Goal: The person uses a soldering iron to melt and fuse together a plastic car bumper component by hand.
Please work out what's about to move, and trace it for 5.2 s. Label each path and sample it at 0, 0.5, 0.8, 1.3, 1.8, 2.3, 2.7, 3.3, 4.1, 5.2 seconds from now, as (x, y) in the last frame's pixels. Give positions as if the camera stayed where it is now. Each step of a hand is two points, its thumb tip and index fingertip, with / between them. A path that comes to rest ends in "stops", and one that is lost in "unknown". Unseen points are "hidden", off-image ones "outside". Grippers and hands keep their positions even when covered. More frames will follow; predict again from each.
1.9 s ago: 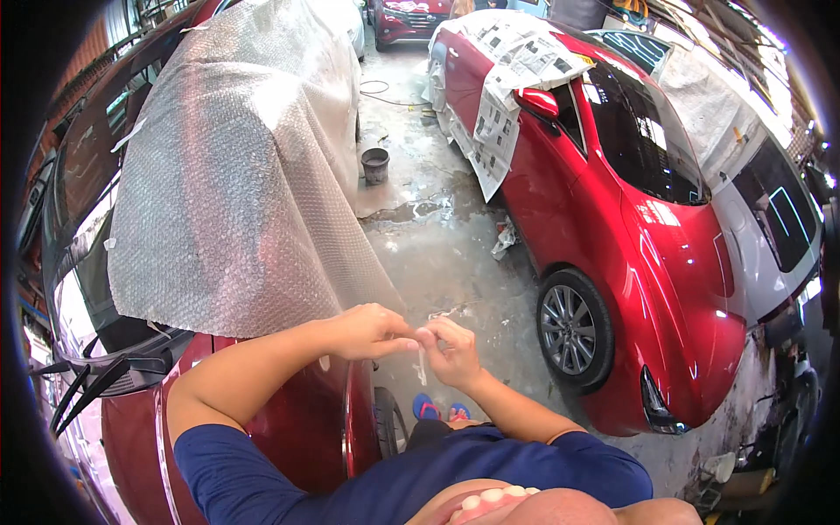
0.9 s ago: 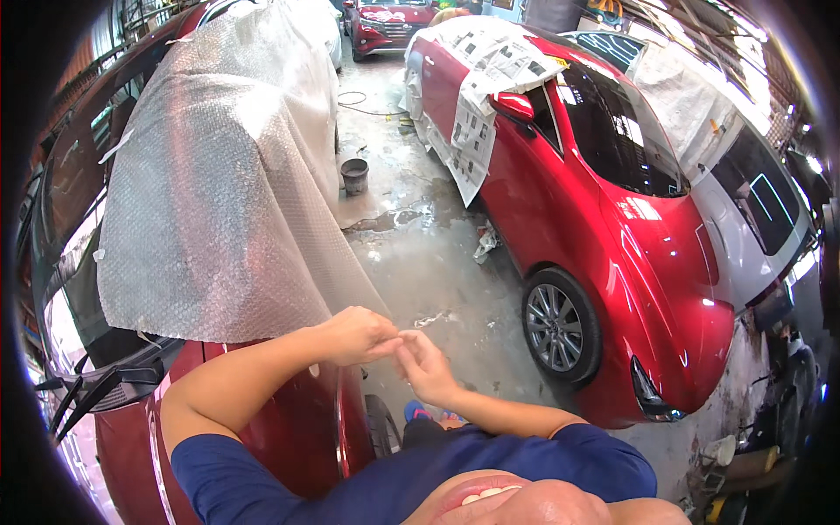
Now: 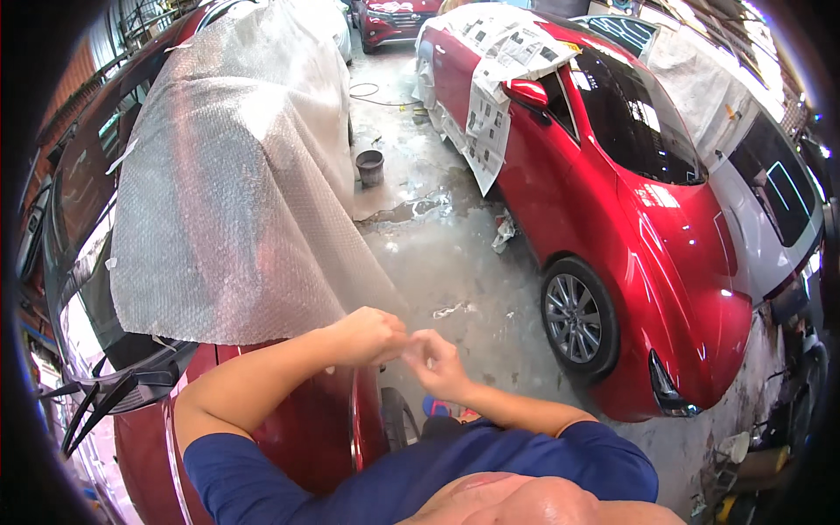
left hand: (400, 357)/(397, 349) (394, 355)/(396, 346) (400, 354)/(405, 349) (405, 342)/(408, 336) (407, 372)/(404, 360) (400, 378)/(401, 359) (404, 362)/(399, 354) (400, 362)/(392, 358) (405, 354)/(412, 350) (412, 353)/(414, 351)
right hand: (411, 353)/(410, 343) (413, 355)/(402, 346) (414, 353)/(408, 344) (415, 347)/(411, 334) (413, 367)/(408, 357) (402, 368)/(408, 377) (406, 350)/(409, 363) (419, 359)/(425, 358) stops

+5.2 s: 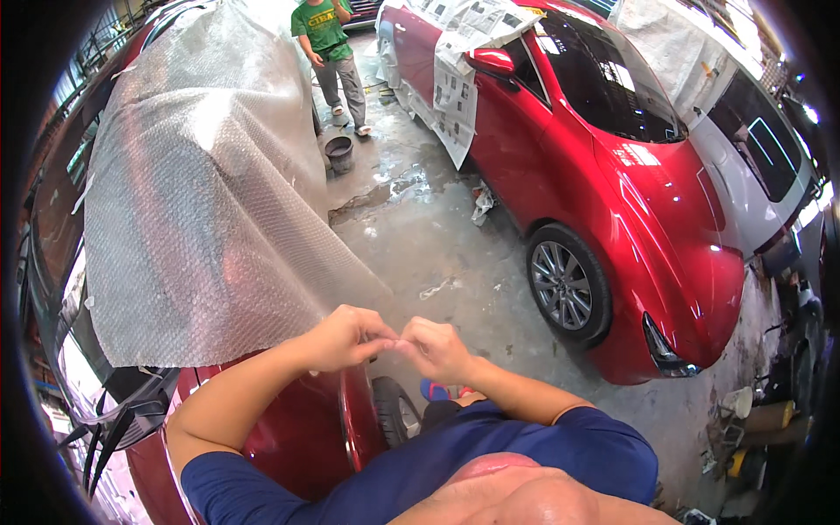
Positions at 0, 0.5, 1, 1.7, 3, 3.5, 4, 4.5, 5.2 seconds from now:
left hand: (390, 346)/(393, 344) (386, 353)/(385, 347) (388, 345)/(390, 342) (367, 355)/(363, 352) (669, 502)/(670, 499) (671, 440)/(670, 436) (697, 426)/(694, 425) (746, 444)/(743, 444) (734, 492)/(733, 492)
right hand: (400, 347)/(407, 348) (400, 352)/(409, 349) (403, 348)/(397, 333) (372, 352)/(379, 351) (682, 506)/(673, 510) (708, 520)/(703, 520) (745, 508)/(740, 509) outside/(724, 524) unknown

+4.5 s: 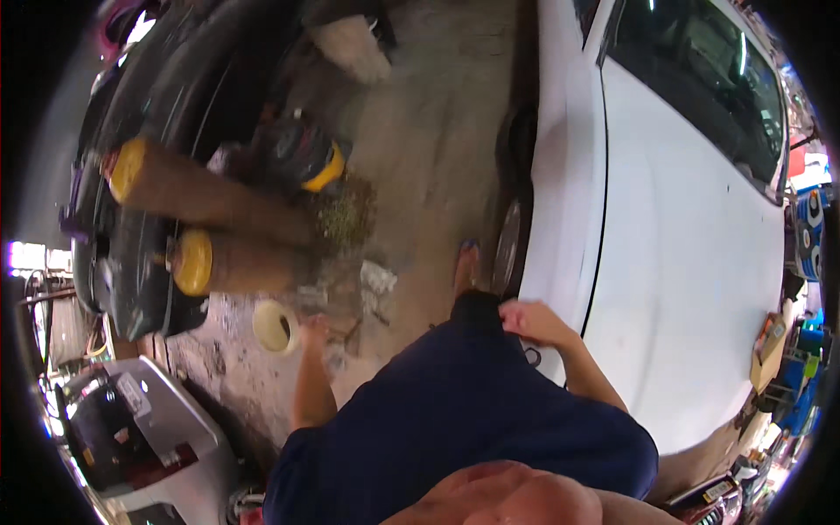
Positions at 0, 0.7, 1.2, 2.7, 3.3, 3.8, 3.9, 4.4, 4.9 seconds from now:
left hand: (323, 318)/(327, 321) (367, 162)/(370, 170) (422, 37)/(421, 40) outside outside outside outside outside outside
right hand: (515, 325)/(508, 312) (522, 134)/(525, 137) (536, 25)/(537, 29) outside outside outside outside outside outside

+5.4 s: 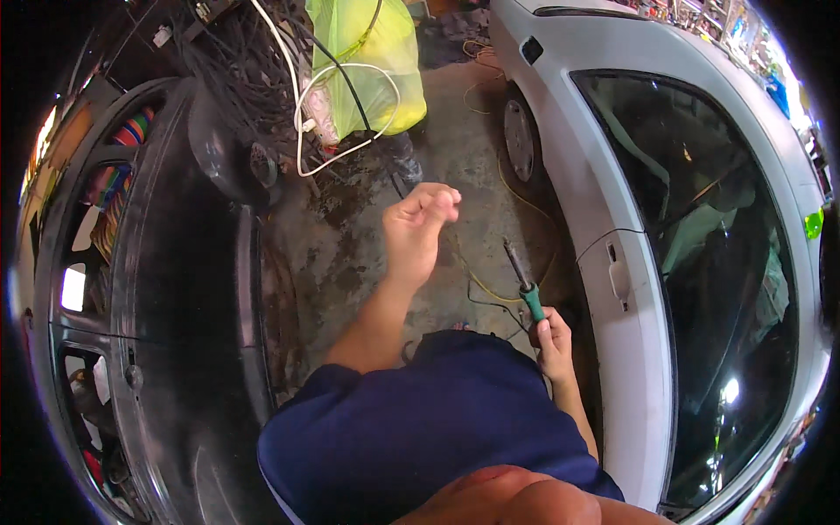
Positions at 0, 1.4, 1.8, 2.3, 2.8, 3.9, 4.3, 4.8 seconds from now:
green-handled soldering iron: (529, 293) (610, 357) (601, 378) (595, 381) (592, 386) (663, 419) (706, 394) (698, 412)
left hand: (467, 215)/(470, 216) (590, 374)/(594, 363) (584, 381)/(592, 368) (578, 381)/(586, 369) (578, 383)/(587, 376) (594, 355)/(600, 345) (580, 340)/(572, 344) (658, 312)/(671, 304)
right hand: (540, 321)/(528, 319) (605, 391)/(603, 383) (645, 419)/(644, 415) (637, 441)/(638, 439) (614, 463)/(613, 461) (672, 411)/(666, 415) (692, 370)/(689, 380) (685, 417)/(692, 412)

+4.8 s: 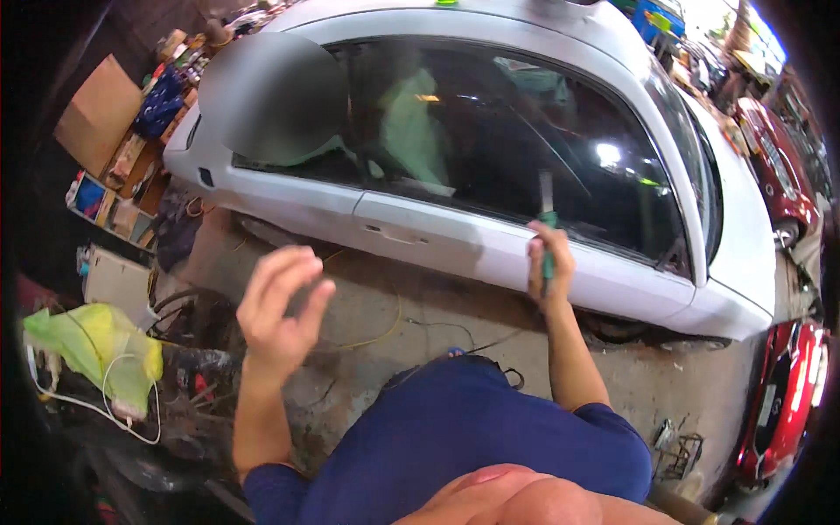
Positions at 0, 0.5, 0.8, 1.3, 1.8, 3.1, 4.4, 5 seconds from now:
green-handled soldering iron: (547, 223) (523, 288) (522, 311) (537, 331) (572, 342) (528, 357) (531, 353) (580, 319)
gray plastic bumper piece: (564, 7) (564, 7) (559, 11) (530, 62) (516, 160) (564, 266) (580, 271) (525, 254)
left hand: (327, 284)/(318, 271) (480, 8)/(487, 41) outside/(568, 11) (519, 94)/(555, 70) (472, 229)/(516, 207) (477, 293)/(484, 288) (499, 296)/(496, 291) (490, 283)/(507, 264)
right hand: (543, 242)/(544, 230) (493, 306)/(508, 297) (491, 323)/(506, 313) (500, 335)/(529, 330) (532, 341)/(546, 340) (464, 335)/(514, 347) (490, 331)/(538, 345) (524, 330)/(572, 320)

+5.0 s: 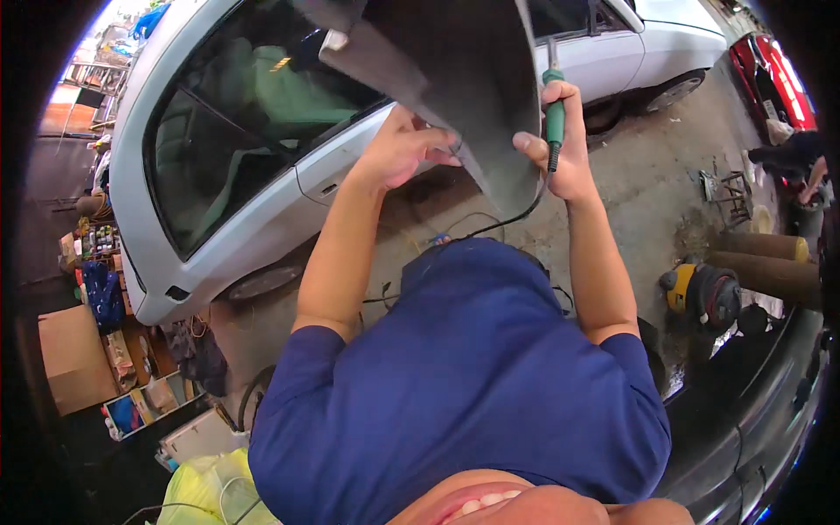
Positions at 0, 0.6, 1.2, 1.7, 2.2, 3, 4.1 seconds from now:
green-handled soldering iron: (554, 92) (573, 126) (565, 129) (567, 135) (528, 164) (544, 172) (528, 219)
gray plastic bumper piece: (453, 72) (342, 130) (333, 143) (343, 125) (346, 92) (335, 176) (371, 231)
left hand: (449, 130)/(450, 107) (417, 168)/(432, 161) (416, 172)/(421, 165) (417, 170)/(421, 158) (302, 148)/(339, 75) (462, 226)/(452, 185) (469, 280)/(464, 263)
right hand: (514, 140)/(548, 100) (533, 154)/(567, 141) (515, 161)/(550, 150) (517, 165)/(555, 155) (494, 172)/(519, 157) (498, 213)/(531, 205) (499, 268)/(519, 247)

